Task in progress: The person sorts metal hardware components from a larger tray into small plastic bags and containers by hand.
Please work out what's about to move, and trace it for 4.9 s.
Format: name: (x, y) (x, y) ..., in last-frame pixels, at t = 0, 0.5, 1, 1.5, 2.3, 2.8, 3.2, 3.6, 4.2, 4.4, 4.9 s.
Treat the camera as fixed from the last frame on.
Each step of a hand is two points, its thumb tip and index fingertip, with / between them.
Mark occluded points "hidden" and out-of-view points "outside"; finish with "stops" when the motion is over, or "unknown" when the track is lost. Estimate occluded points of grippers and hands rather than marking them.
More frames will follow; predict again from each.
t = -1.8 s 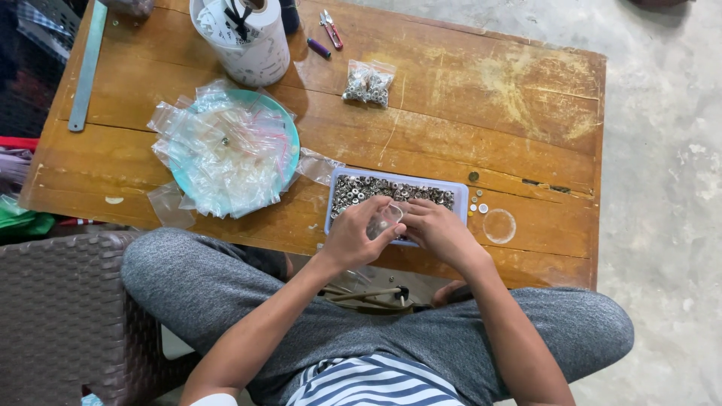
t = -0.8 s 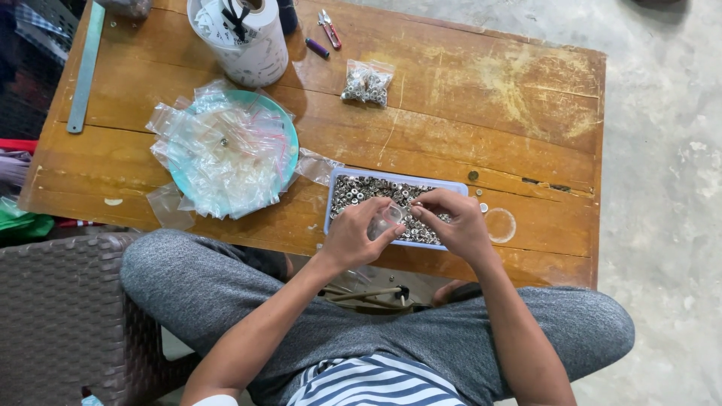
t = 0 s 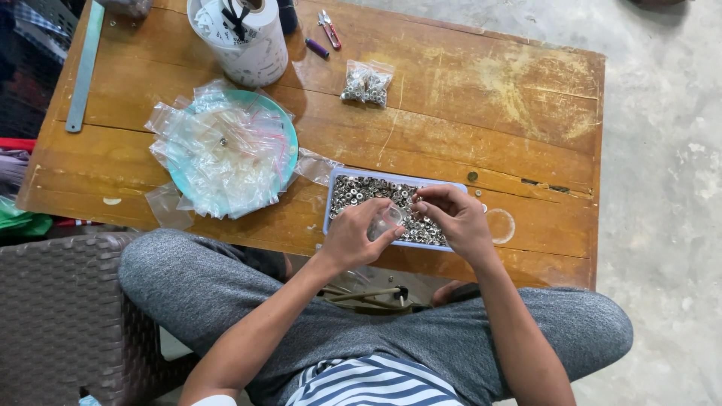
left hand: (404, 232)/(395, 209) (406, 239)/(399, 213) (400, 228)/(397, 212) (402, 230)/(397, 205) (402, 230)/(396, 207) (404, 230)/(398, 206) (406, 235)/(400, 209) (406, 235)/(399, 211) (394, 217)/(391, 204) (394, 219)/(390, 204) (399, 227)/(394, 208)
right hand: (420, 206)/(418, 189) (403, 217)/(399, 209) (413, 206)/(410, 202) (407, 225)/(402, 216) (412, 213)/(408, 204) (412, 214)/(412, 195) (406, 219)/(400, 206) (409, 212)/(402, 205) (402, 221)/(396, 220) (412, 216)/(398, 213) (407, 211)/(404, 207)

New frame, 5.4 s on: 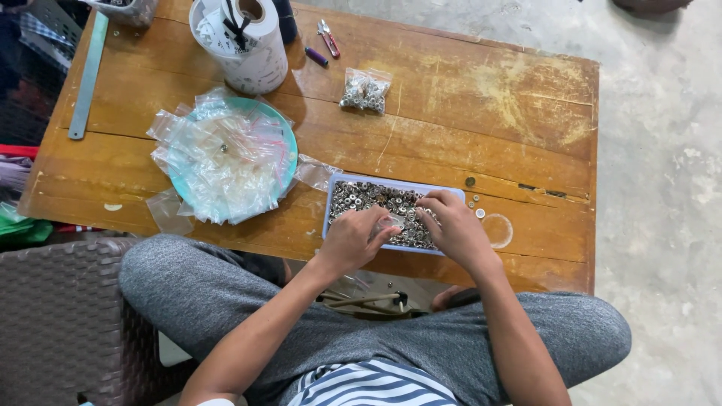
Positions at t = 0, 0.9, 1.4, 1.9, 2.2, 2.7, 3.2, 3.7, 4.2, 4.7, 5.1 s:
left hand: (397, 232)/(389, 219) (401, 236)/(391, 217) (402, 236)/(391, 217) (402, 236)/(392, 217) (402, 235)/(392, 217) (402, 236)/(392, 217) (402, 235)/(392, 220) (401, 234)/(392, 219) (402, 235)/(392, 220) (401, 239)/(394, 219) (403, 246)/(399, 207)
right hand: (420, 213)/(419, 204) (409, 216)/(401, 207) (411, 219)/(400, 210) (408, 223)/(402, 215) (407, 223)/(405, 214) (409, 212)/(405, 209) (419, 225)/(422, 218) (411, 221)/(402, 215) (412, 211)/(412, 202) (405, 218)/(399, 213) (403, 225)/(398, 221)

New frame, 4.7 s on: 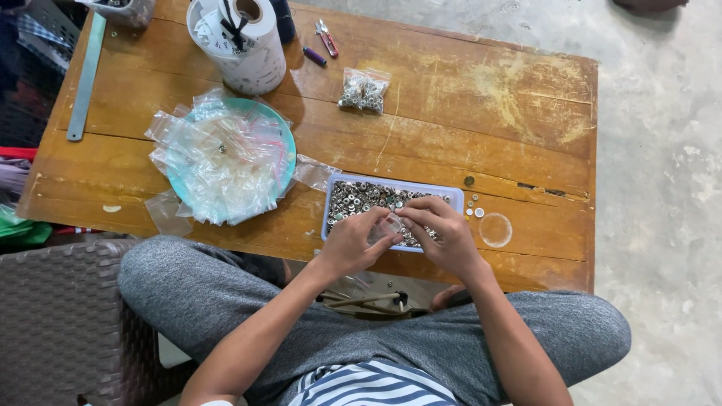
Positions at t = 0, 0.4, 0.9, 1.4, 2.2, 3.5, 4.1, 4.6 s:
small clear zip bag: (385, 228) (387, 226) (396, 225) (394, 227) (388, 226) (374, 218) (383, 226) (374, 215)
left hand: (400, 240)/(392, 220) (401, 247)/(397, 208) (399, 240)/(405, 216) (396, 245)/(397, 222) (406, 250)/(401, 218) (396, 226)/(389, 215) (400, 240)/(393, 223) (399, 223)/(392, 211)
right hand: (403, 219)/(397, 214) (401, 226)/(397, 221) (411, 217)/(405, 213) (410, 226)/(406, 221) (410, 221)/(404, 217) (408, 220)/(403, 211) (395, 225)/(385, 213) (386, 238)/(385, 213)

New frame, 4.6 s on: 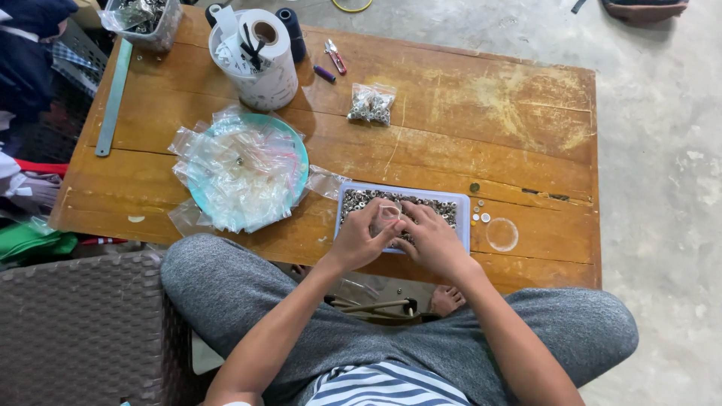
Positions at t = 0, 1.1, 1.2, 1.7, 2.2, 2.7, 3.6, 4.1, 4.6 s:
left hand: (409, 224)/(402, 213) (408, 235)/(403, 226) (409, 236)/(404, 226) (409, 235)/(404, 226) (413, 240)/(409, 226) (408, 232)/(403, 224) (411, 229)/(406, 222) (414, 232)/(405, 229) (395, 208)/(391, 207)
right hand: (396, 241)/(394, 217) (414, 226)/(419, 218) (414, 224)/(415, 215) (416, 223)/(416, 214) (406, 224)/(407, 220) (409, 239)/(411, 226) (429, 212)/(412, 192) (420, 213)/(400, 193) (382, 234)/(393, 230)

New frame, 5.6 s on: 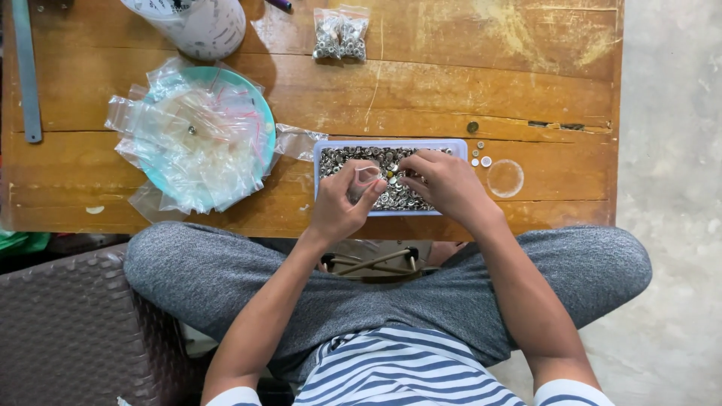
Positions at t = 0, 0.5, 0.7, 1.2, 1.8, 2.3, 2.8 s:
small clear zip bag: (363, 182) (368, 185) (377, 188) (363, 181) stops
left hand: (385, 184)/(377, 178) (390, 186)/(381, 177) (396, 197)/(387, 182) (380, 182)/(375, 178) (374, 179)/(370, 175) (379, 182)/(373, 178) (381, 181)/(374, 177)
right hand: (404, 180)/(401, 170) (407, 165)/(401, 157) (390, 180)/(387, 174) (388, 178)/(387, 172) (403, 177)/(396, 170) (405, 167)/(401, 162) (404, 172)/(413, 170)

